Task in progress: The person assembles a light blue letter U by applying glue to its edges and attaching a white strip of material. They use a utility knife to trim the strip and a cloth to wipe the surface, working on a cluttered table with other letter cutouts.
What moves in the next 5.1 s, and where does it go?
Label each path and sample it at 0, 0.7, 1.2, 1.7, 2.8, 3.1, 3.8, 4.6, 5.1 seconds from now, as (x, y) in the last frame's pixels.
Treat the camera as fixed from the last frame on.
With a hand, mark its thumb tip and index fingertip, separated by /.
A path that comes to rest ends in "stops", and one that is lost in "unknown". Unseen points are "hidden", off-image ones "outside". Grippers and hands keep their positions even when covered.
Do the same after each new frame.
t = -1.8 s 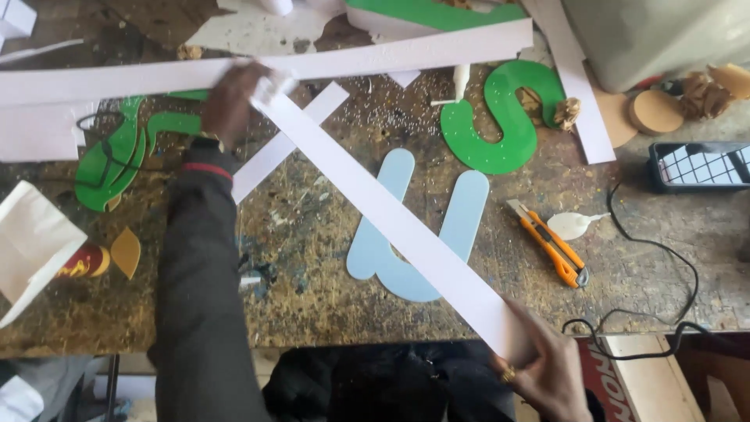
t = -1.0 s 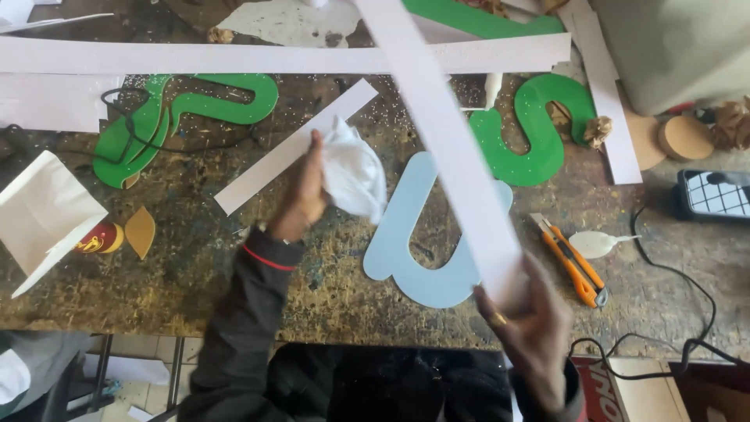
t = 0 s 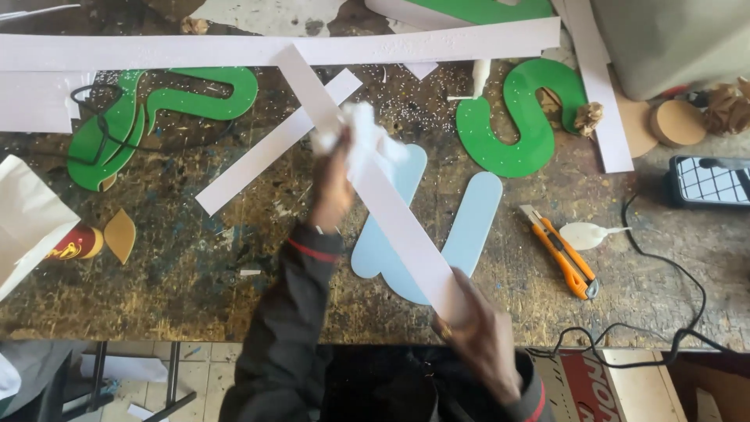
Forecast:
long white strip: (381, 197) (452, 186) (398, 191) (382, 231) (383, 227) (419, 216) (385, 227) (347, 174) (432, 266)
white cloth: (366, 141) (329, 181) (431, 262) (261, 58) (354, 149) (310, 97) (244, 103) (400, 233) (186, 84)
left hand: (352, 126)/(364, 122) (334, 188)/(335, 162) (426, 250)/(434, 245) (258, 43)/(254, 35) (345, 137)/(340, 142) (285, 74)/(305, 72) (225, 108)/(227, 96) (380, 208)/(386, 230) (170, 66)/(174, 74)
right hand: (439, 318)/(459, 267) (463, 307)/(506, 274) (439, 323)/(469, 272) (480, 397)/(503, 344) (437, 335)/(456, 280) (472, 359)/(506, 312) (474, 364)/(525, 319) (419, 313)/(438, 244) (548, 379)/(546, 347)

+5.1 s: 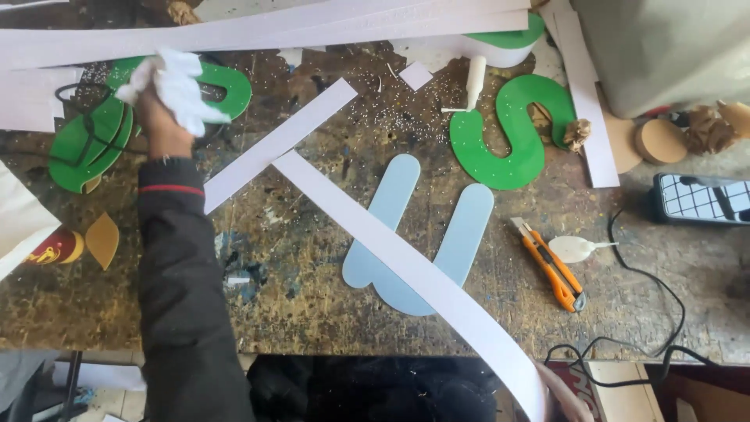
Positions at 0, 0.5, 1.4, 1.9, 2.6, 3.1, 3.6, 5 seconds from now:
long white strip: (422, 275) (380, 222) (318, 188) (316, 174) (287, 200) (268, 161) (277, 183) (230, 219)
white cloth: (176, 89) (412, 311) (419, 290) (371, 233) (451, 386) (404, 313) (462, 418) (542, 160)
light blue letter U: (416, 240) (416, 240) (416, 240) (416, 240) (416, 240) (416, 240) (416, 240) (429, 250)
left hand: (160, 71)/(164, 78) (409, 347)/(423, 330) (340, 214)/(353, 213) (361, 220)/(352, 209) (154, 85)/(173, 75) (234, 136)/(288, 122) (208, 145)/(263, 109) (194, 163)/(224, 151)
right hand: (536, 388)/(534, 356) (431, 349)/(471, 287) (436, 295)/(425, 285) (348, 256)/(376, 207) (454, 404)/(449, 364) (392, 330)/(410, 295) (467, 405)/(459, 388) (438, 325)/(454, 312)

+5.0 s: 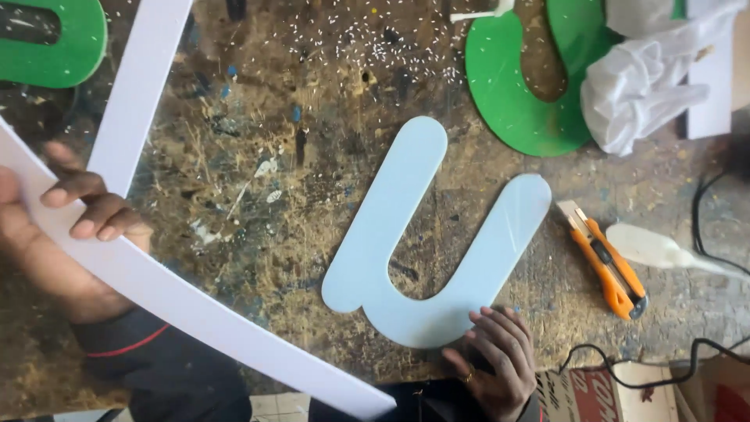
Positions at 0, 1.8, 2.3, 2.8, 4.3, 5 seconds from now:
long white strip: (117, 260) hidden (36, 130) outside (107, 238) (95, 171)
light blue letter U: (431, 240) (400, 204) (397, 194) (393, 185) (381, 220) (381, 220)
right hand: (447, 350)/(469, 334) (442, 250)/(431, 230) unknown

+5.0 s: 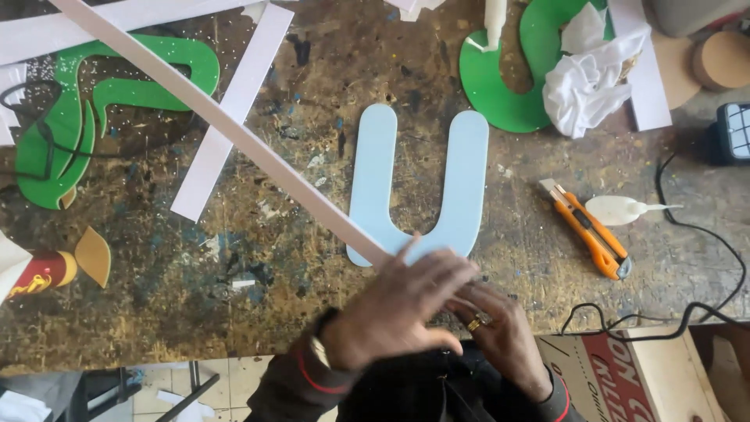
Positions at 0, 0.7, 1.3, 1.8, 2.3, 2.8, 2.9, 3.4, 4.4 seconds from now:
long white strip: (240, 135) (179, 181) (184, 174) (187, 183) (171, 173) (191, 176) (189, 174) (187, 171) (203, 192)
light blue letter U: (417, 193) (425, 192) (430, 198) (424, 199) (424, 204) (429, 212) (427, 212) (426, 211) (402, 210)
left hand: (451, 333)/(465, 258) (435, 299)/(437, 294) (441, 326)/(444, 303) (436, 326)/(436, 309) (440, 307)/(441, 289) (451, 272)/(448, 274) (451, 274)/(448, 272) (447, 276)/(449, 271) (447, 304)/(453, 288)
right hand: (457, 309)/(449, 288) (449, 262)/(460, 216) (469, 266)/(468, 221) (458, 261)/(469, 211) (463, 265)/(471, 220) (468, 278)/(473, 233) (468, 277)/(473, 232) (468, 276)/(472, 233) (446, 333)/(445, 280)

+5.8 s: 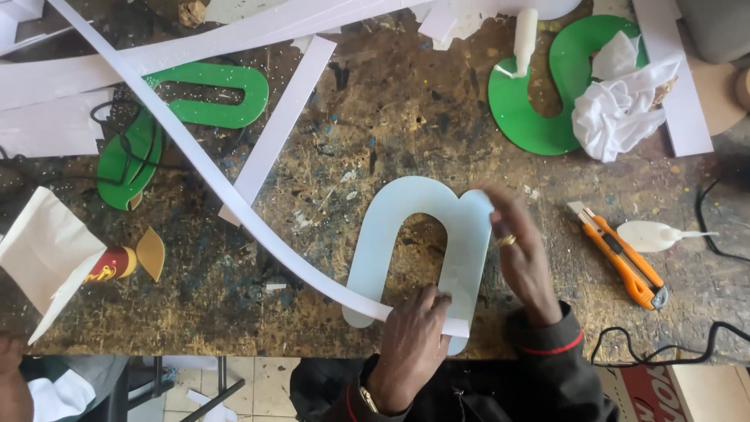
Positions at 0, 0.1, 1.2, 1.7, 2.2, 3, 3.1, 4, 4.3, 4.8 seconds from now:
long white strip: (220, 185) (218, 184) (189, 200) (189, 200) (187, 193) (183, 178) (181, 181) (186, 186) (200, 206) (206, 214)
light blue letter U: (420, 256) (419, 254) (447, 229) (446, 208) (449, 198) (449, 198) (449, 201) (449, 198) stops
left hand: (441, 330)/(447, 298) (442, 327)/(447, 299) (429, 292)/(425, 298) (434, 271)/(432, 276) (448, 262)/(438, 265) (444, 266)/(438, 268) stops
right hand: (493, 223)/(481, 189) (495, 259)/(461, 221) (479, 283)/(493, 246) (477, 258)/(496, 229) (481, 250)/(498, 218) (482, 250)/(500, 215) (482, 250)/(500, 215) (480, 252)/(500, 217) (500, 254)/(515, 227) (641, 236)/(670, 232)

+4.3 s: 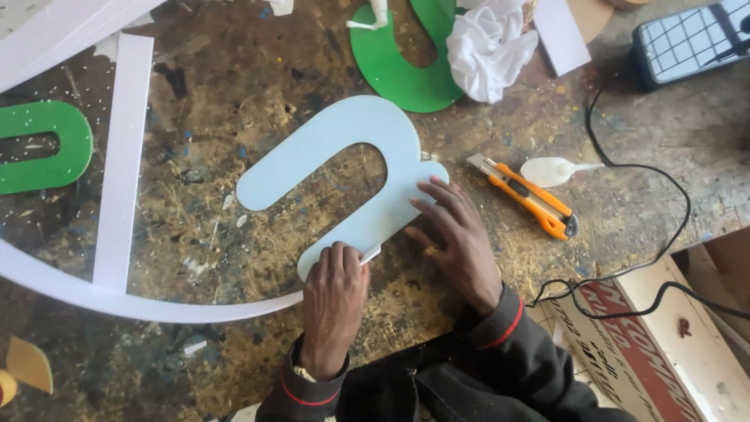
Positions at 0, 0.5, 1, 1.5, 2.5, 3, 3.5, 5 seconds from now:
long white strip: (64, 285) (80, 291) (96, 306) (140, 209) (149, 208) stops
small glue bottle with thin nozzle: (548, 171) (553, 166) (449, 219) (445, 283) (514, 346) (519, 340) (516, 340) (412, 296)
orange utility knife: (527, 197) (527, 197) (527, 197) (527, 197) (577, 322) (570, 325) (574, 329) (585, 254)
left hand: (364, 262)/(354, 270) (362, 257)/(353, 271) (374, 263)/(359, 264) (461, 287)/(464, 273) (512, 316)/(526, 325) (515, 309)/(529, 313) (513, 306)/(529, 317) (391, 336)/(379, 288)
right hand: (411, 234)/(416, 203) (538, 171)/(563, 160) (431, 223)/(443, 208) (489, 238)/(496, 212) (560, 335)/(575, 323) (553, 327)/(576, 320) (554, 322)/(579, 328) (413, 314)/(410, 279)

